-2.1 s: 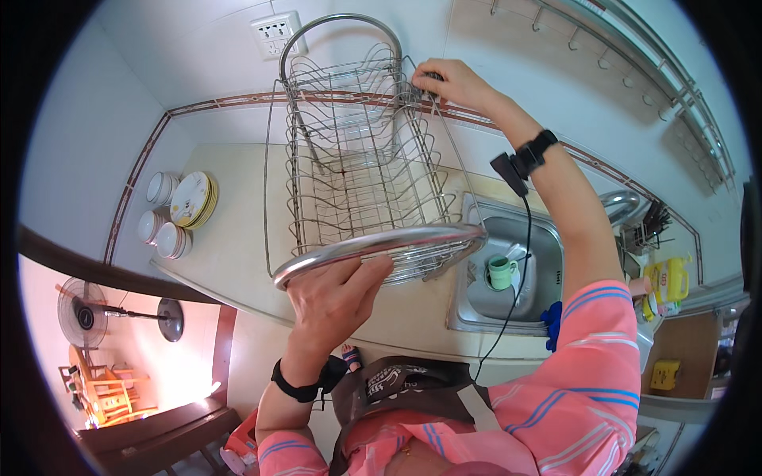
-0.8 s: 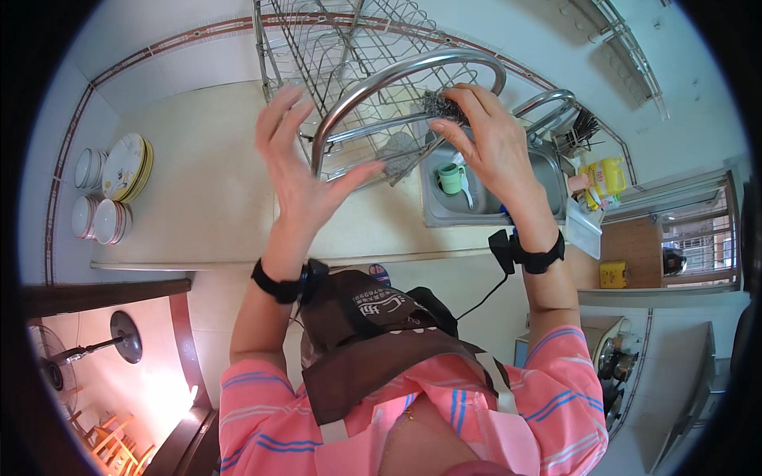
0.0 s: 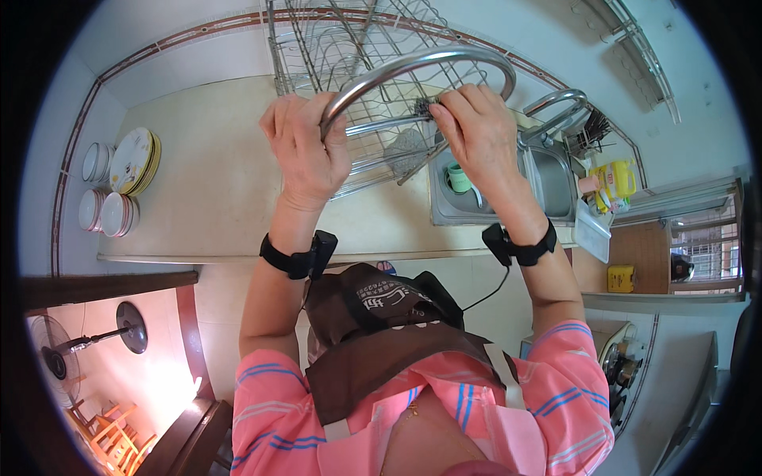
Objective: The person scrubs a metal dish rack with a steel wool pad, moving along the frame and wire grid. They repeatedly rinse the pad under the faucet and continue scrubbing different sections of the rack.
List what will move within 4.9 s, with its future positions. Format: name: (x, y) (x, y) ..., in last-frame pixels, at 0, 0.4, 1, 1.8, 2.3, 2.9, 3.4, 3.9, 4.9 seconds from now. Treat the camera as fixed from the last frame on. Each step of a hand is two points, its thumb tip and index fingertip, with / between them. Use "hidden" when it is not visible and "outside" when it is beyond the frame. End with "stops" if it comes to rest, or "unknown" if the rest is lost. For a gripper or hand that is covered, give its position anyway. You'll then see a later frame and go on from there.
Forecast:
metal wire dish rack: (371, 83) (381, 86) (380, 83) (393, 85) (404, 91) (373, 90) (357, 81) (373, 84) (404, 92)
steel wool pad: (429, 108) (393, 115) (382, 128) (381, 127) (456, 124) (431, 130) (488, 136) (462, 135) (436, 116)
left hand: (342, 110)/(332, 96) (345, 114)/(338, 93) (333, 116)/(334, 92) (372, 109)/(357, 105) (373, 109)/(359, 105) (293, 81)/(277, 85) (423, 127)/(431, 115) (409, 129)/(427, 116) (362, 112)/(376, 96)
right hand: (425, 112)/(440, 112) (403, 114)/(410, 102) (389, 125)/(394, 116) (408, 130)/(412, 125) (449, 129)/(456, 117) (443, 143)/(441, 125) (488, 146)/(490, 130) (449, 146)/(456, 108) (454, 125)/(451, 114)

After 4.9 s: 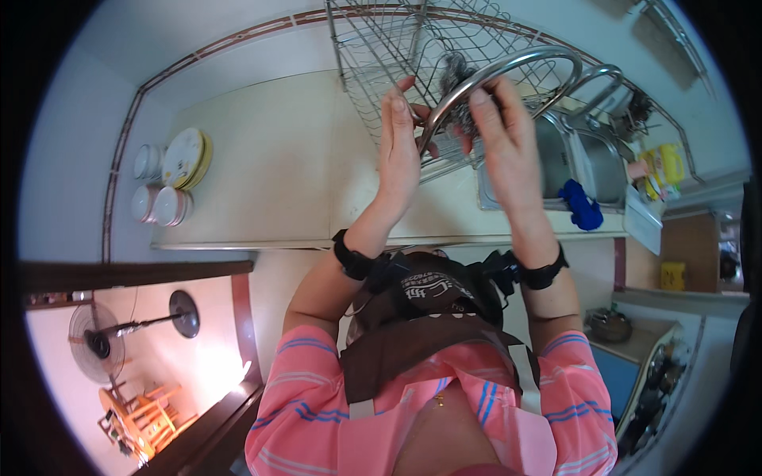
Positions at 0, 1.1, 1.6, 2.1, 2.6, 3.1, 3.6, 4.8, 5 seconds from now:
metal wire dish rack: (435, 77) (436, 72) (438, 61) (441, 57) (432, 49) (431, 52) (399, 52) (393, 44) (383, 49)
steel wool pad: (462, 95) (372, 168) (301, 14) (319, 15) (321, 9) (317, 10) (311, 35) (328, 88) (334, 124)
left hand: (393, 97)/(408, 83) (373, 162)/(375, 141) outside outside/(312, 6) outside outside/(319, 4) (306, 15)/(311, 26) (313, 63)/(322, 73) (321, 113)/(330, 123)
right hand: (480, 102)/(477, 93) (399, 201)/(383, 163) (558, 54)/(552, 76) (554, 55)/(544, 73) (519, 49)/(524, 66) (513, 51)/(527, 70) (425, 79)/(465, 66) (434, 33)/(452, 44) (432, 30)/(451, 41)

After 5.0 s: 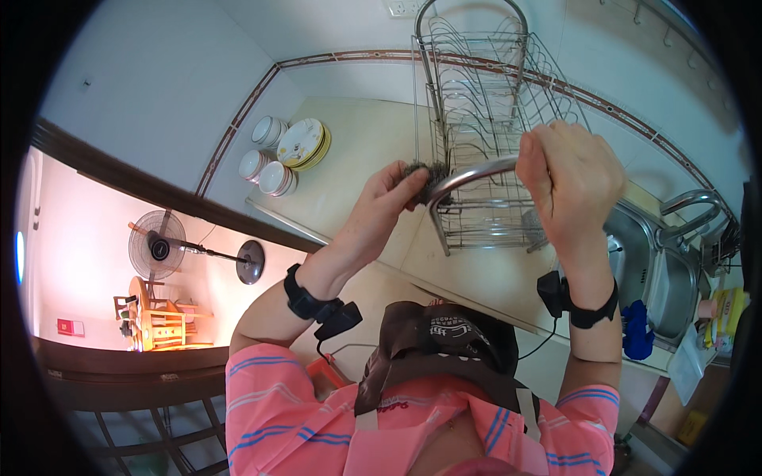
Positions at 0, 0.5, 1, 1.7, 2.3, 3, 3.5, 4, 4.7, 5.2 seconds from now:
metal wire dish rack: (488, 125) (487, 133) (485, 131) (483, 133) (489, 140) (486, 140) (488, 134) (490, 135) (491, 143) (490, 129)
steel wool pad: (426, 181) (429, 182) (434, 181) (437, 65) (444, 103) (446, 171) (457, 180) (460, 179) (443, 158) (446, 185)
left hand: (417, 169)/(424, 178) (420, 175)/(430, 183) (427, 178)/(433, 187) (426, 47)/(432, 53) (436, 94)/(442, 102) (450, 183)/(442, 174) (461, 189)/(443, 179) (449, 176)/(445, 182) (436, 156)/(431, 151) (439, 195)/(446, 176)
right hand: (518, 133)/(535, 148) (523, 124)/(536, 136) (535, 114)/(552, 143) (579, 144)/(587, 174) (576, 115)/(581, 152) (564, 99)/(575, 136) (590, 106)/(591, 142) (596, 112)/(595, 148) (586, 112)/(585, 144) (574, 115)/(577, 151)

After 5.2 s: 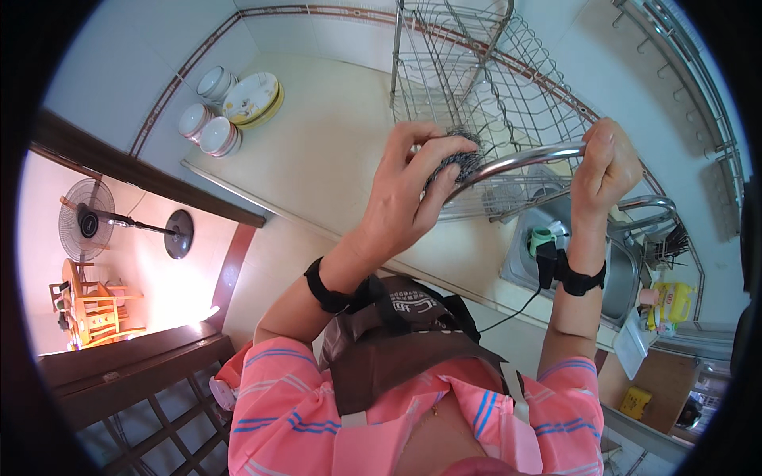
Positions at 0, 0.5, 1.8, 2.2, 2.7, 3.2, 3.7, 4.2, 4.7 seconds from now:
metal wire dish rack: (488, 107) (484, 110) (499, 122) (479, 121) (483, 165) stops
steel wool pad: (456, 155) (416, 30) (435, 66) (402, 161) (364, 218) (330, 259) (333, 260) (350, 257) (365, 255)
left hand: (445, 165)/(459, 146) (420, 27)/(422, 22) (440, 60)/(434, 55) (409, 158)/(403, 140) (361, 214)/(358, 193) (330, 255)/(326, 238) (332, 260)/(326, 243) (352, 254)/(347, 238) (367, 250)/(362, 235)
right hand: (601, 119)/(588, 148) (605, 145)/(593, 166) (620, 145)/(606, 171) (587, 123)/(582, 122) (366, 461)/(359, 446) outside/(265, 469) outside outside outside

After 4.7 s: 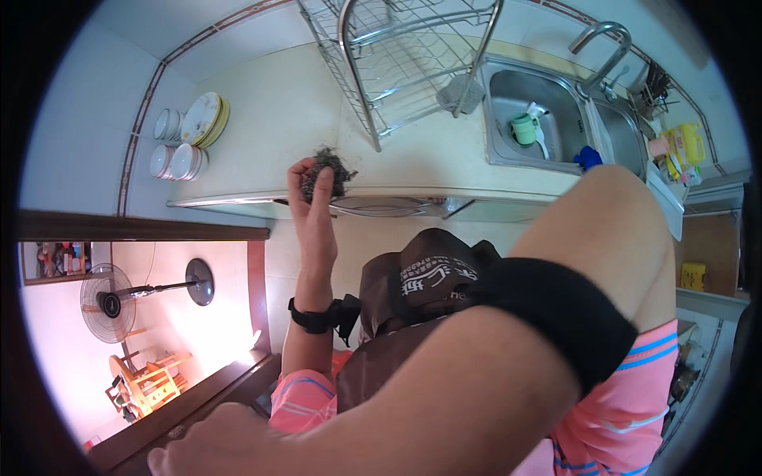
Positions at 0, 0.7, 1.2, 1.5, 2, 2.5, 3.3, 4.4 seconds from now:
metal wire dish rack: (399, 57) (399, 57) (386, 26) (365, 36) (331, 47) (325, 41) (327, 36) (332, 36)
steel wool pad: (325, 176) (446, 116) (375, 55) (521, 47) (436, 20) outside (420, 8) outside
left hand: (323, 168)/(316, 160) (416, 115)/(421, 103) (323, 48)/(326, 45) (295, 58)/(297, 50) (270, 103)/(262, 97) (307, 83)/(278, 85) (271, 80)/(224, 65) (275, 105)/(251, 46)
right hand: (345, 448)/(303, 447) (446, 133)/(436, 94) (385, 69)/(372, 51) (508, 56)/(510, 33) (424, 36)/(425, 11) outside (426, 3)/(419, 2) outside

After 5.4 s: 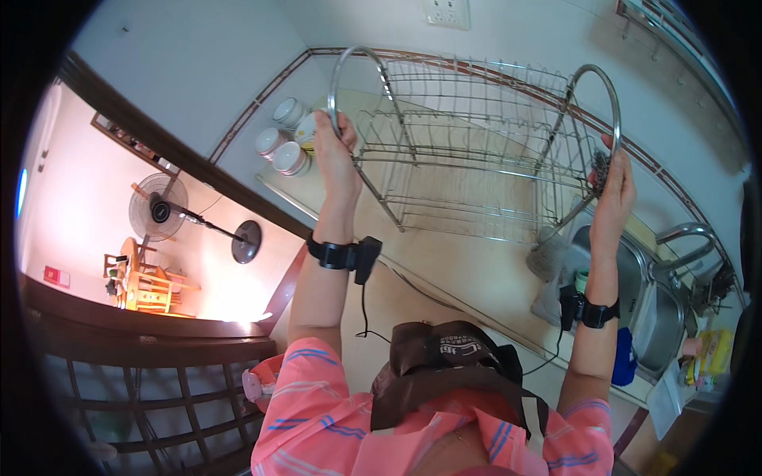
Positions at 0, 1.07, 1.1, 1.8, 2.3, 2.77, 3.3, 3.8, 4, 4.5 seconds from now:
metal wire dish rack: (470, 149) (474, 150) (473, 149) (456, 146) (452, 143) (460, 142) (461, 139) (460, 125) (460, 125) (478, 130)
steel wool pad: (600, 171) (406, 50) (393, 60) (379, 48) (382, 48) (445, 120) (613, 228) (437, 171) (367, 148) (311, 90)
left hand: (315, 111)/(344, 124) (364, 111)/(369, 85) (364, 112)/(369, 86) (385, 123)/(407, 107) (385, 121)/(398, 130) (343, 101)/(366, 109) (315, 102)/(322, 95) (422, 177)/(418, 130) (361, 147)/(357, 111) (315, 90)/(311, 73)
right hand: (619, 155)/(605, 137) (402, 43)/(415, 30) (390, 47)/(403, 39) (369, 47)/(384, 52) (377, 48)/(392, 56) (434, 121)/(440, 100) (617, 212)/(609, 202) (435, 170)/(435, 145) (378, 154)/(375, 126) (412, 132)/(425, 116)

